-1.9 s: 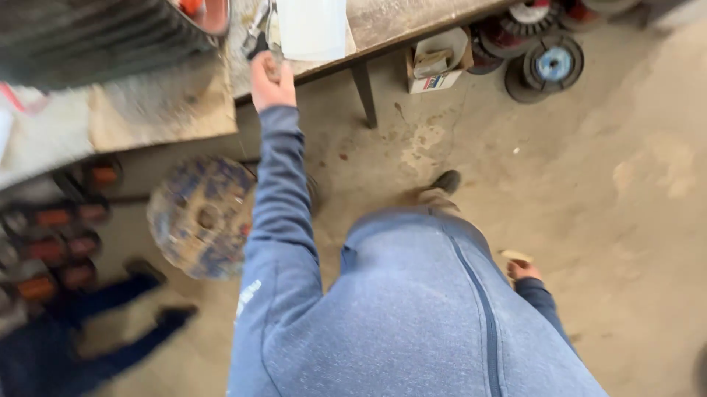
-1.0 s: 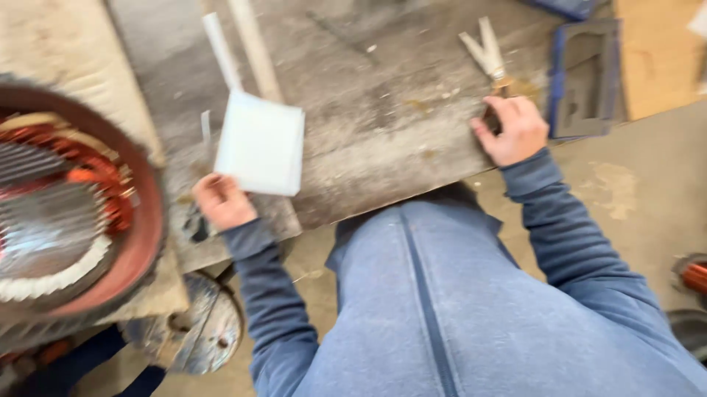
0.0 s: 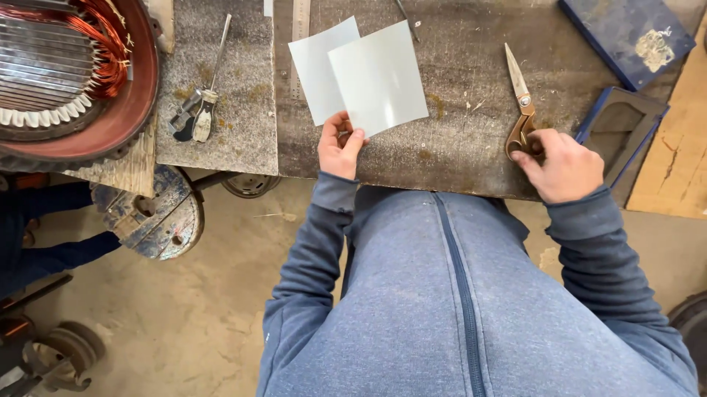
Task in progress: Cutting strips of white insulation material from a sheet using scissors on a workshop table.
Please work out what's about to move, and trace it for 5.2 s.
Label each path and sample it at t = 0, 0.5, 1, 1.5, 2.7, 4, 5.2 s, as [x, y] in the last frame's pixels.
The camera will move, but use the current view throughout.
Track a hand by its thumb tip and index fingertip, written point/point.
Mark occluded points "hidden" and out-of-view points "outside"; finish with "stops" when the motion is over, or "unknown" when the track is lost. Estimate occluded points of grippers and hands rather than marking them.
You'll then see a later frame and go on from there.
white insulation sheet: [379, 79] [435, 88] [431, 91] [434, 114] [388, 126] [385, 78] [391, 84]
scissors with brass handles: [525, 107] [530, 111] [609, 144] [510, 111] [450, 79] [428, 137] [429, 140]
left hand: [359, 131]/[350, 114] [387, 137]/[386, 115] [378, 136]/[379, 116] [378, 151]/[380, 131] [395, 173]/[400, 165] [421, 108]/[422, 107] [417, 112]/[421, 116]
right hand: [514, 154]/[532, 141] [515, 150]/[535, 145] [555, 175]/[559, 155] [471, 147]/[471, 141] [421, 131]/[425, 122] [413, 184]/[422, 166] [414, 185]/[422, 167]

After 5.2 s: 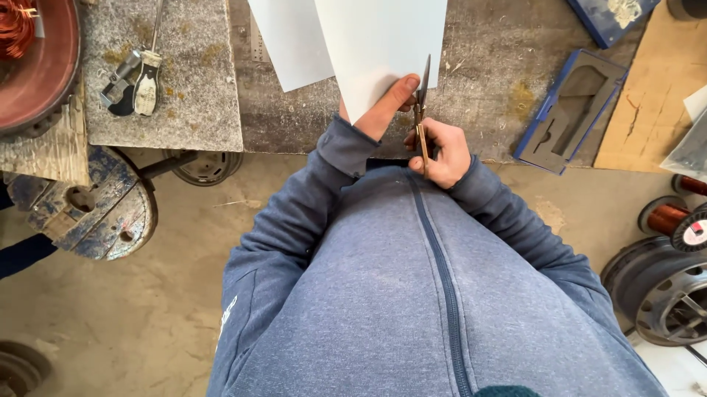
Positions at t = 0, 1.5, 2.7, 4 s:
white insulation sheet: [381, 46] [372, 50] [389, 66] [382, 103]
scissors with brass handles: [419, 112] [416, 108] [424, 106] [444, 82]
left hand: [412, 79]/[413, 85] [406, 84]/[409, 85] [414, 117]/[414, 116] [419, 148]/[426, 116]
right hand: [407, 163]/[411, 142] [402, 153]/[412, 145] [408, 147]/[413, 143] [420, 131]/[422, 127]

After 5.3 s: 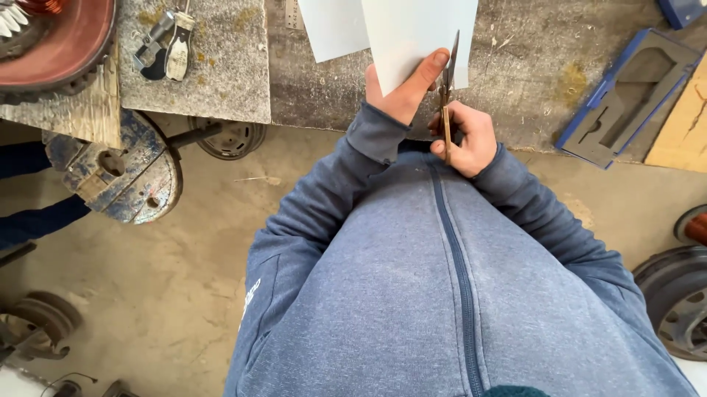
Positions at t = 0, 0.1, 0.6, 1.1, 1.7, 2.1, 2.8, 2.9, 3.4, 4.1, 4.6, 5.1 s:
white insulation sheet: [418, 35] [416, 35] [416, 31] [414, 31] [424, 28] [425, 23] [422, 32] [421, 36] [423, 62] [420, 66] [442, 84] [396, 27]
scissors with brass handles: [445, 94] [444, 94] [445, 94] [443, 92] [446, 89] [448, 88] [448, 86] [446, 89] [453, 98] [449, 107] [479, 77] [438, 101]
narrow white insulation strip: hidden hidden hidden hidden hidden hidden hidden hidden hidden [464, 38] [427, 93] [427, 93]
left hand: [442, 55]/[441, 57] [442, 55]/[439, 58] [443, 58]/[441, 57] [440, 60]/[439, 59] [442, 66]/[440, 69] [443, 75]/[441, 76] [439, 92]/[439, 91] [438, 93]/[438, 92] [444, 110]/[448, 105] [442, 111]/[444, 109] [441, 137]/[444, 121] [414, 58]/[421, 58]
right hand: [429, 142]/[437, 124] [429, 142]/[437, 125] [430, 143]/[438, 129] [428, 140]/[436, 130] [429, 138]/[437, 131] [432, 131]/[438, 127] [432, 129]/[441, 129] [434, 127]/[441, 131] [438, 133]/[436, 120] [434, 126]/[442, 128] [448, 112]/[446, 99] [429, 147]/[433, 130]

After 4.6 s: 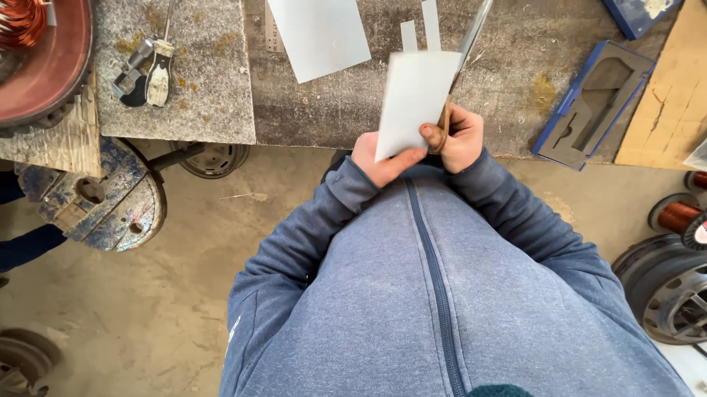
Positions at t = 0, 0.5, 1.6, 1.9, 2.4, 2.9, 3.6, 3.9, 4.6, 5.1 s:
white insulation sheet: [416, 101] [369, 51] [389, 54] [386, 53] [386, 55] [381, 49] [392, 47] [386, 47] [390, 49] [388, 66]
scissors with brass handles: [451, 94] [413, 117] [412, 114] [412, 114] [412, 114] [408, 110] [413, 105] [412, 109] [416, 100] [416, 104]
left hand: [419, 151]/[420, 136] [388, 80]/[394, 78] [403, 76]/[405, 76] [402, 77]/[404, 80] [401, 77]/[403, 81] [397, 76]/[398, 80] [404, 91]/[404, 95] [403, 94]/[401, 91] [404, 104]/[405, 104] [406, 113]/[407, 113]
right hand: [424, 127]/[421, 114] [407, 161]/[411, 144] [404, 160]/[409, 140] [402, 158]/[408, 140] [402, 160]/[408, 142] [399, 156]/[405, 144] [402, 151]/[409, 143] [403, 152]/[410, 143] [403, 147]/[410, 140] [407, 145]/[410, 139]

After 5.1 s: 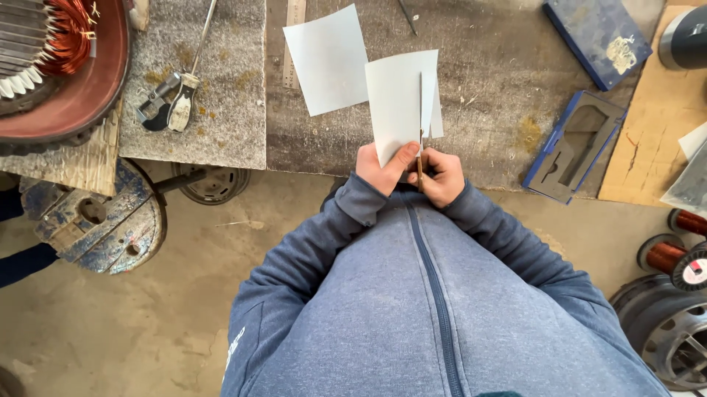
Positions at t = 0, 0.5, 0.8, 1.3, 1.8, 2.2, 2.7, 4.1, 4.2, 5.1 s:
white insulation sheet: [399, 104] [403, 112] [402, 112] [410, 123] [417, 123] [408, 128] [385, 113] [405, 117] [395, 113] [334, 73]
scissors with brass handles: [421, 138] [426, 136] [425, 136] [442, 111] [447, 114] [445, 113] [438, 112] [434, 111] [432, 111] [428, 116]
narrow white insulation strip: hidden hidden [435, 95] [420, 70] stops
left hand: [413, 145]/[414, 145] [418, 153]/[421, 151] [416, 153]/[418, 152] [419, 168]/[422, 155] [409, 161]/[411, 147] [415, 170]/[418, 161] [394, 147]/[402, 143] [408, 161]/[414, 157] [400, 152]/[404, 148] [353, 116]/[359, 115]
right hand: [412, 174]/[415, 169] [413, 165]/[417, 164] [413, 166]/[414, 164] [423, 150]/[425, 150] [427, 153]/[432, 151] [428, 147]/[431, 143] [427, 144]/[426, 142] [423, 146]/[424, 144] stops

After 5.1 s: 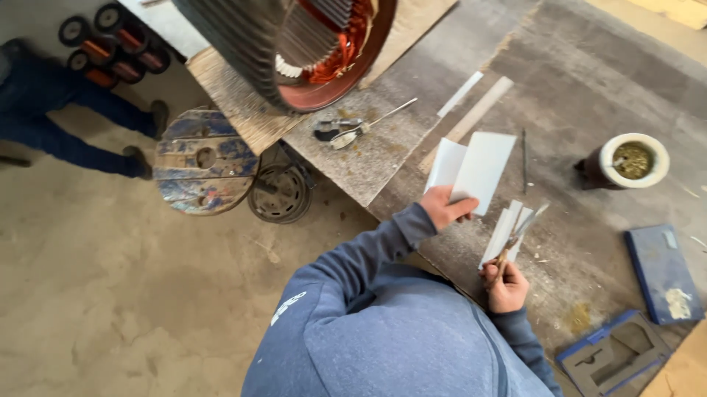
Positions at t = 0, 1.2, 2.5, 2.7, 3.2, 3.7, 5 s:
white insulation sheet: [483, 171] [521, 196] [514, 204] [513, 203] [509, 204] [503, 203] [505, 217]
scissors with brass handles: [509, 246] [493, 248] [490, 250] [489, 250] [486, 252] [482, 252] [493, 255]
left hand: [475, 203]/[475, 206] [511, 214]/[507, 219] [506, 221]/[503, 223] [505, 222]/[503, 224] [501, 223]/[496, 230] [497, 224]/[492, 233] [493, 244]/[483, 259]
right hand: [491, 265]/[488, 265] [469, 273]/[476, 272] [468, 274]/[473, 272] [468, 277]/[472, 273] [464, 278]/[470, 273] [460, 279]/[466, 278] [472, 276]/[471, 274]

